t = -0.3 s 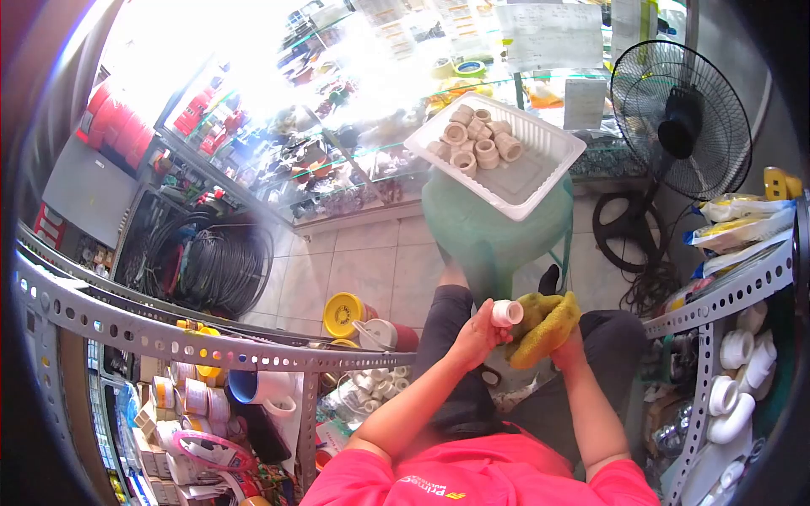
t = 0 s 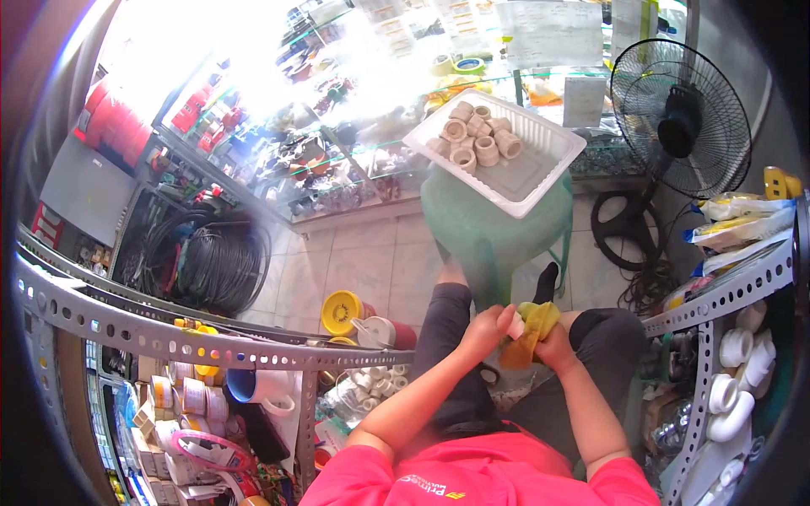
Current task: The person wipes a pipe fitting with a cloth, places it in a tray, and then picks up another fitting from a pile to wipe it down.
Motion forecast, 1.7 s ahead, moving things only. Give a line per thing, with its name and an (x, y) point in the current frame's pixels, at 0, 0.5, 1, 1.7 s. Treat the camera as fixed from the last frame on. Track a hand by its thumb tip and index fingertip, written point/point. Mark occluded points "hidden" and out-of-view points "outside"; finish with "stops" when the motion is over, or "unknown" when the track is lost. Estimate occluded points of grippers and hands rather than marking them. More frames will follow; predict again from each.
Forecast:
white plastic pipe fitting: (515, 325) (532, 320) stops
left hand: (512, 307)/(507, 319) (523, 319)/(529, 303) (526, 322)/(535, 303) (523, 329)/(532, 300)
right hand: (521, 335)/(524, 317) (533, 318)/(523, 313) stops

